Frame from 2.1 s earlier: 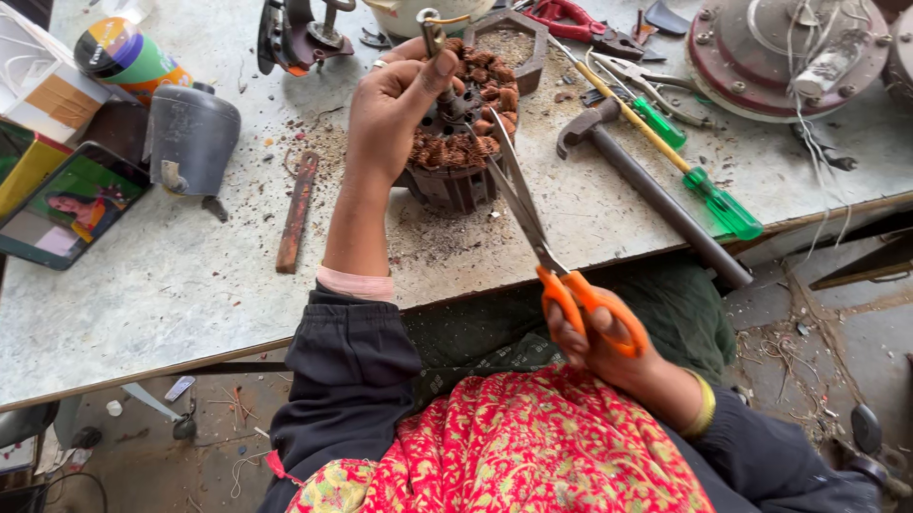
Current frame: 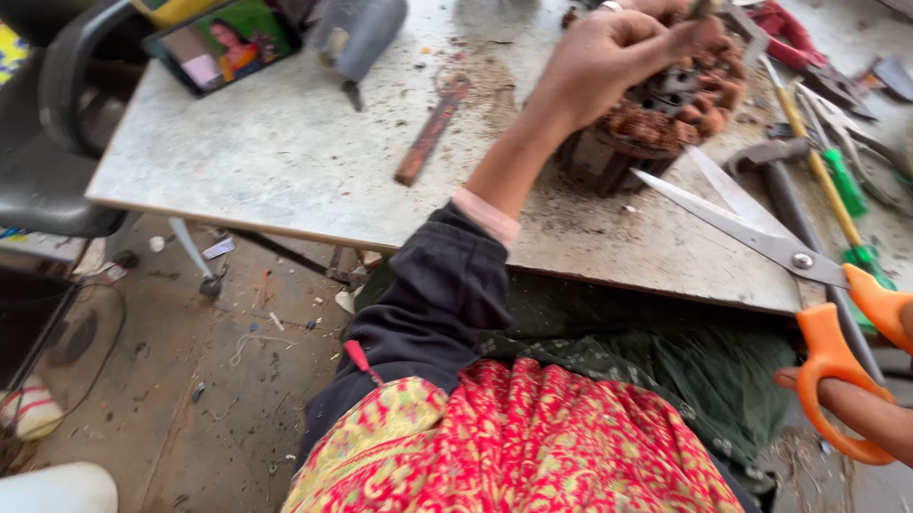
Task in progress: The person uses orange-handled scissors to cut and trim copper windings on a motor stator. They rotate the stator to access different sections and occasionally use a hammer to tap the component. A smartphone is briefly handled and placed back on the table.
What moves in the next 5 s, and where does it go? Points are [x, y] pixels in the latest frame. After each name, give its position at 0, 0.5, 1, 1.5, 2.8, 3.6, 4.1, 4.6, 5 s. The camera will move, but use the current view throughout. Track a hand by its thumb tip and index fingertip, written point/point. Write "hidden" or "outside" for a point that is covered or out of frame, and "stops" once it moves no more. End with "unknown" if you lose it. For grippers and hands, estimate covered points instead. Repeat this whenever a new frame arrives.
orange-handled scissors: [803, 262] [790, 288] [813, 305] [798, 274] [731, 242] [747, 240] [746, 242] [724, 247] [695, 248]
motor stator with copper windings: [659, 103] [664, 102] [679, 102] [684, 100] [680, 92] [664, 94] [664, 97] [645, 104] [666, 90]
left hand: [685, 54]/[645, 82] [689, 34]/[642, 74] [697, 40]/[675, 61] [704, 33]/[678, 57] [698, 28]/[678, 51] [696, 34]/[670, 59] [699, 39]/[674, 64] [670, 35]/[666, 42] [579, 214]/[570, 157]
right hand: [781, 365]/[845, 340] [754, 380]/[828, 364] [818, 428]/[897, 369] [823, 397]/[890, 337] [758, 334]/[757, 333] [838, 295]/[763, 330] [785, 322]/[782, 318] [751, 328]/[738, 333] [716, 323]/[680, 322]

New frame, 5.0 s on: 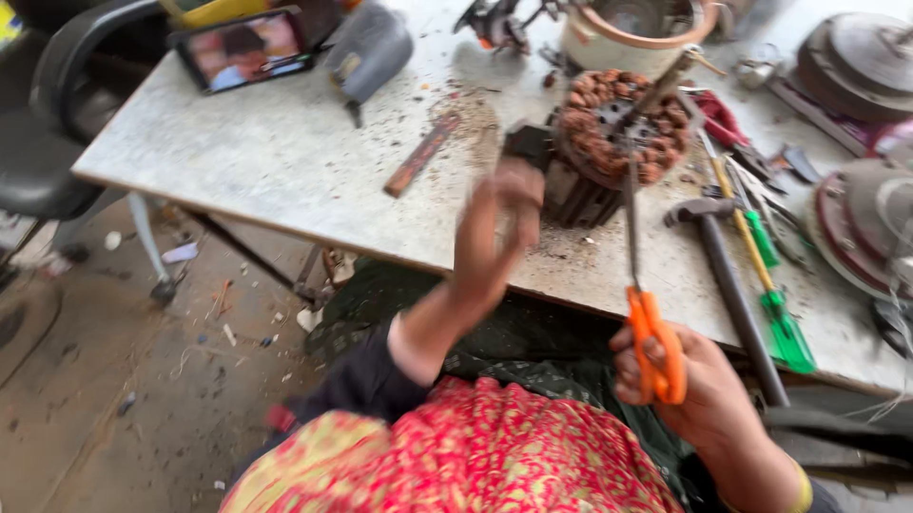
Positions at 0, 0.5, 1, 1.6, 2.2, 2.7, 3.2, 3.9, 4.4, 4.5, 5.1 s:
orange-handled scissors: [635, 278] [627, 273] [637, 261] [632, 261] [621, 270] [615, 271] [608, 267] [597, 259] stops
claw hammer: [732, 292] [732, 292] [732, 292] [732, 292] [732, 292] [732, 292] [728, 271] [732, 272] [839, 213] outside [709, 219]
left hand: [545, 226]/[540, 183] [594, 79]/[584, 39] [596, 39]/[619, 73] [578, 54]/[579, 29] [614, 373]/[595, 271] [621, 316]/[664, 306] [606, 283]/[624, 297] [598, 268]/[611, 293] stops
right hand: [649, 342]/[620, 344] [647, 330]/[620, 338] [669, 312]/[634, 335] [679, 309]/[620, 333] [653, 331]/[598, 315] [636, 329]/[623, 333] [725, 307]/[755, 287] [726, 305]/[747, 250] [785, 258]/[813, 215] [813, 255]/[834, 229] [706, 267]/[718, 214]

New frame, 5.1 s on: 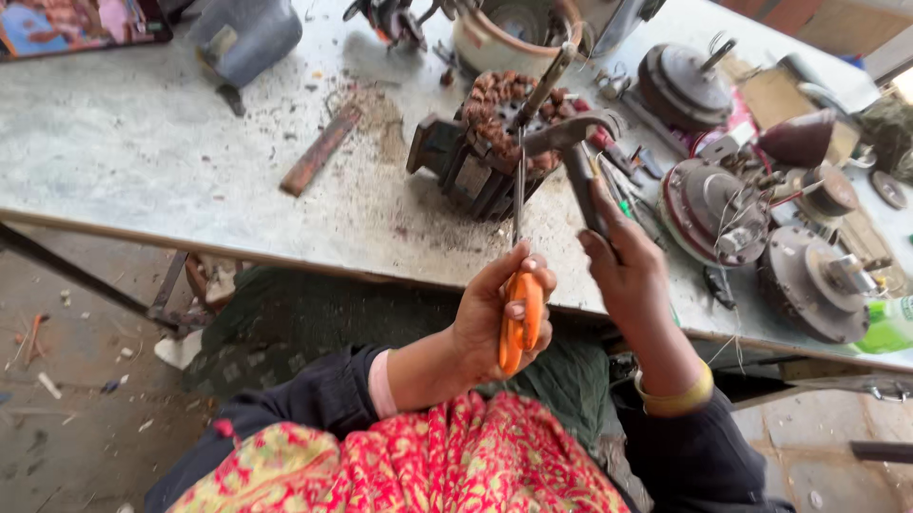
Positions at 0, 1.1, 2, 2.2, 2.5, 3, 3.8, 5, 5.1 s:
orange-handled scissors: [516, 239] [518, 243] [517, 246] [512, 238] [517, 239] [525, 250] [554, 257] [577, 321] [614, 329]
claw hammer: [592, 214] [790, 206] [619, 214] [614, 208] [626, 262] [626, 303] stops
motor stator with copper windings: [506, 137] [506, 137] [506, 137] [506, 137] [506, 137] [506, 137] [506, 137] [536, 135] [538, 142]
left hand: [516, 250]/[523, 271] [514, 254]/[519, 276] [517, 248]/[529, 274] [506, 252]/[531, 275] [502, 275]/[517, 281] [517, 289]/[524, 268] [546, 397]/[558, 314] [579, 68]/[562, 102] [577, 72]/[561, 106]
right hand: [598, 250]/[609, 203] [618, 224]/[620, 215] [604, 246]/[602, 190] [602, 246]/[623, 197] [620, 284]/[633, 246] [569, 309]/[536, 287] [566, 333]/[523, 292] [595, 381]/[570, 390] [634, 393]/[584, 397]

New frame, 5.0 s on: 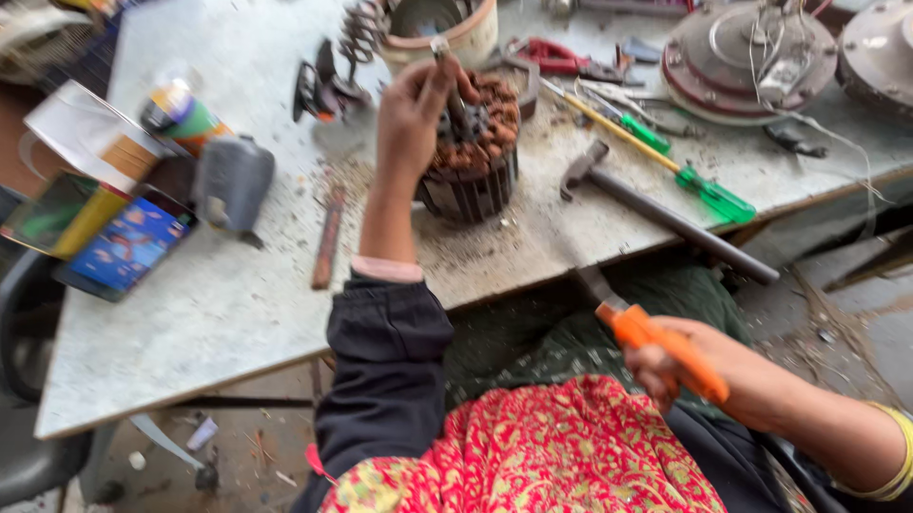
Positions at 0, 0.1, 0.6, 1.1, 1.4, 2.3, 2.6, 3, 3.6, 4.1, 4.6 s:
orange-handled scissors: [596, 288] [634, 280] [581, 273] [560, 246] [552, 234] [541, 241] [539, 249] [535, 238] [540, 262] [534, 258] [524, 264]
claw hammer: [663, 215] [663, 215] [663, 215] [663, 215] [663, 215] [663, 215] [663, 215] [663, 215] [672, 218] [629, 163] [574, 187]
left hand: [449, 70]/[468, 97] [449, 75]/[468, 101] [460, 73]/[474, 99] [461, 70]/[475, 94] [462, 68]/[475, 90] [443, 67]/[461, 73] [524, 300]/[477, 210] [640, 395]/[622, 296] [582, 349]/[575, 323] [565, 350]/[544, 326] [549, 350]/[530, 333]
right hand: [636, 344]/[627, 355] [676, 341]/[640, 358] [654, 307]/[612, 344] [623, 264]/[580, 319] [604, 253]/[571, 303] [575, 259]/[563, 317] [595, 291]/[551, 324] [566, 306]/[542, 317] [641, 208]/[646, 186] [607, 184]/[609, 117] [563, 193]/[547, 138]

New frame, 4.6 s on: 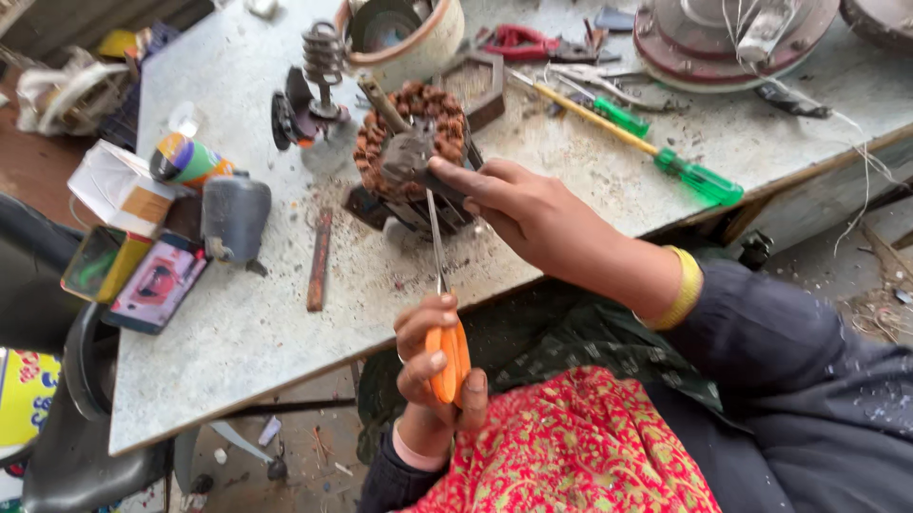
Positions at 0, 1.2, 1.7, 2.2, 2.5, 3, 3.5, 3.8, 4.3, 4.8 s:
orange-handled scissors: [441, 279] [444, 272] [436, 270] [430, 273] [426, 274] [417, 277] [457, 259] [465, 239] [474, 239] [491, 244]
claw hammer: [478, 197] [506, 174] [547, 114] [558, 94] [484, 154] [535, 167] [630, 196] stops
motor stator with copper windings: [414, 157] [414, 157] [414, 157] [414, 157] [414, 157] [414, 157] [414, 157] [414, 157] [409, 138] [430, 146]
left hand: [477, 361]/[441, 351] [476, 359]/[456, 349] [461, 362]/[437, 351] [443, 362]/[407, 341] [435, 364]/[399, 335] [441, 362]/[391, 334] [507, 409]/[489, 301] [469, 354]/[502, 298] [393, 72]/[354, 25] [411, 65]/[408, 113]
right hand: [477, 202]/[442, 152] [518, 198]/[496, 142] [522, 174]/[501, 117] [567, 151]/[541, 88] [495, 168]/[461, 121] [527, 196]/[505, 146] [543, 260]/[534, 247] [540, 285]/[519, 284] [506, 301]/[503, 297] [510, 315]/[516, 309]

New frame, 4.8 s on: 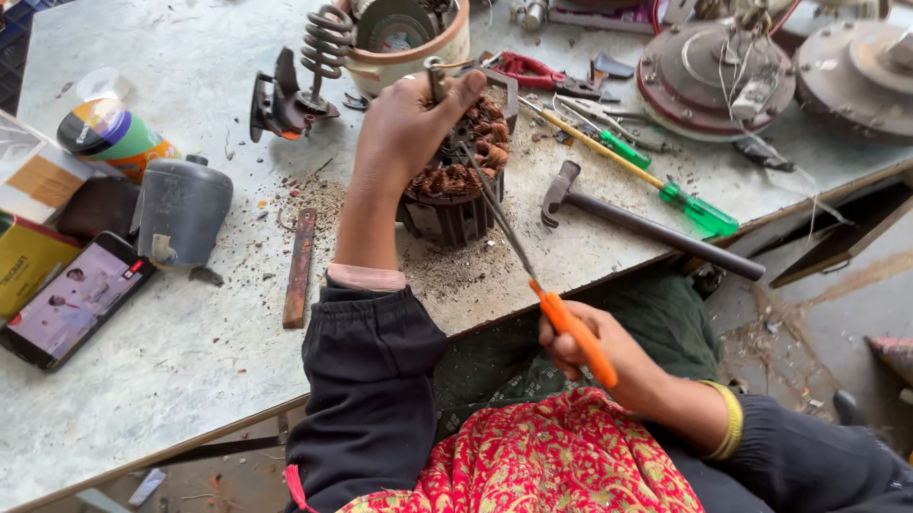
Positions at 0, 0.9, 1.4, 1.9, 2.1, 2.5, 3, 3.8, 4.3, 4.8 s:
orange-handled scissors: [529, 271] [542, 269] [546, 273] [565, 258] [553, 254] [540, 253] [522, 258] [518, 246] [508, 249] [516, 227]
left hand: [480, 78]/[448, 127] [482, 81]/[456, 121] [490, 88]/[476, 99] [488, 85]/[473, 98] [470, 76]/[473, 96] [457, 73]/[474, 94] [458, 71]/[457, 127] [453, 73]/[469, 102] [455, 74]/[467, 104] [459, 78]/[464, 99]
right hand: [558, 346]/[550, 339] [565, 326]/[573, 340] [558, 348]/[589, 329] [662, 272]/[608, 337] [640, 276]/[592, 336] [612, 276]/[572, 331] [548, 308]/[544, 336] [577, 260]/[533, 322] [534, 283]/[523, 329] [588, 230]/[527, 314]

